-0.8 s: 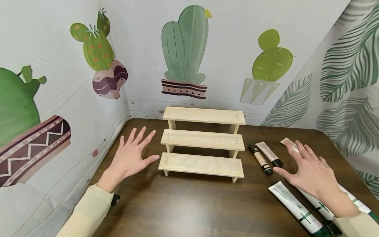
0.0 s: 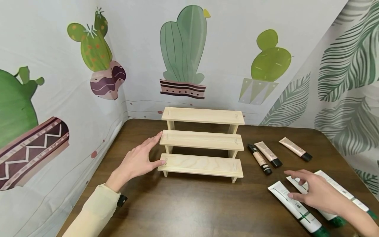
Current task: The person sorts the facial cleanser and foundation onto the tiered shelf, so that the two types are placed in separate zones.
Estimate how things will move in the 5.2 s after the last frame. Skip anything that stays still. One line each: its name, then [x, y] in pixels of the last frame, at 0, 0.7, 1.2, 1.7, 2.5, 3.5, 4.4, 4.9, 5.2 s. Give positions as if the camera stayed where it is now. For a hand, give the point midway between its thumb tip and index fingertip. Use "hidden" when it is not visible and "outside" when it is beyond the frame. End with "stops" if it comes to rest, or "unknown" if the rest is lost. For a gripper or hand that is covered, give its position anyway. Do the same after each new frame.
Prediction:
white cleanser tube with green cap: [297, 209] [297, 209] [296, 208] [290, 202] [289, 202] [286, 201] [274, 181] [266, 164] [260, 154]
right hand: [287, 185] [295, 200] [295, 202] [288, 195] [289, 197] [283, 200] [276, 179] [268, 162] [263, 152]

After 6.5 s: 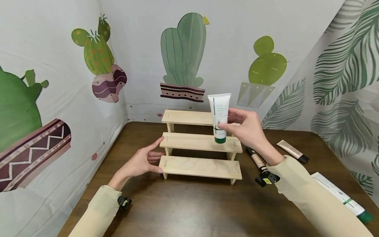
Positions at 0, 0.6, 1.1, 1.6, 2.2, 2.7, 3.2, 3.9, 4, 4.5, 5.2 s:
white cleanser tube with green cap: [220, 118] [203, 104] [189, 99] [181, 97] [178, 97] stops
right hand: [220, 117] [204, 104] [189, 98] [182, 96] [179, 96] [179, 96] [179, 97] [198, 108] [204, 112] [239, 138] [286, 170]

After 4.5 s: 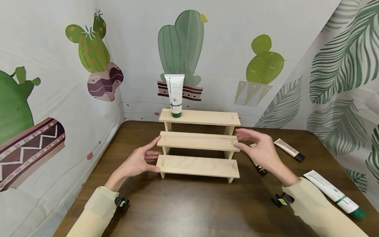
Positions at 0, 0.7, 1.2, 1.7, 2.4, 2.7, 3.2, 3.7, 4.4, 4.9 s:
white cleanser tube with green cap: [311, 199] [311, 199] [311, 199] [309, 198] [307, 196] [304, 195] [303, 194] [297, 192] [293, 193] [284, 187]
right hand: [237, 137] [283, 168] [302, 184] [310, 191] [305, 189] [304, 188] [306, 190] [297, 189] [291, 192] [284, 184]

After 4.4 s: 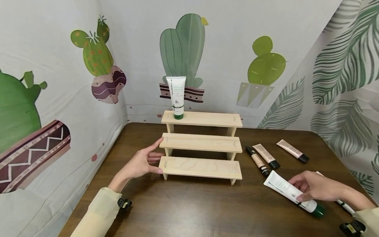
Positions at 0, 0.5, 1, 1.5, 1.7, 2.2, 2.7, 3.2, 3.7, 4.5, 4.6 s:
white cleanser tube with green cap: [294, 194] [285, 187] [277, 175] [269, 162] [265, 159] [258, 150] [247, 136] [233, 118] [219, 104] [207, 99] [206, 99]
right hand: [294, 194] [287, 186] [279, 174] [271, 162] [268, 159] [260, 150] [249, 137] [234, 119] [220, 105] [208, 100] [207, 99]

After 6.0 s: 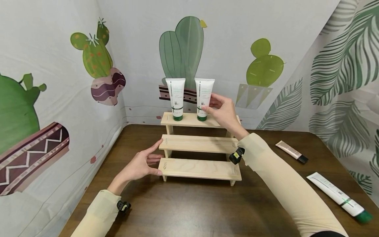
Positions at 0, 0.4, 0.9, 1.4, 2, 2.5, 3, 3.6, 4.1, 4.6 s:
right hand: [205, 101] [206, 101] [215, 106] [238, 122] [272, 145] [295, 157] [310, 165] [327, 175] unknown

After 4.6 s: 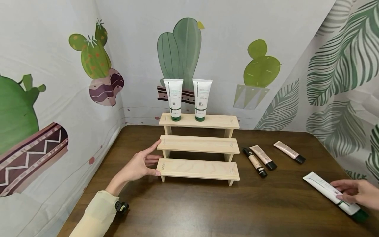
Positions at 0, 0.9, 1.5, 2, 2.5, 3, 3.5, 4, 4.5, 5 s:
white cleanser tube with green cap: [334, 196] [314, 187] [311, 187] [311, 189] [311, 188] [307, 188] [295, 178] [286, 167] [278, 158] [272, 148]
right hand: [335, 192] [315, 184] [311, 184] [310, 185] [311, 185] [308, 184] [297, 176] [289, 166] [282, 157] [277, 148]

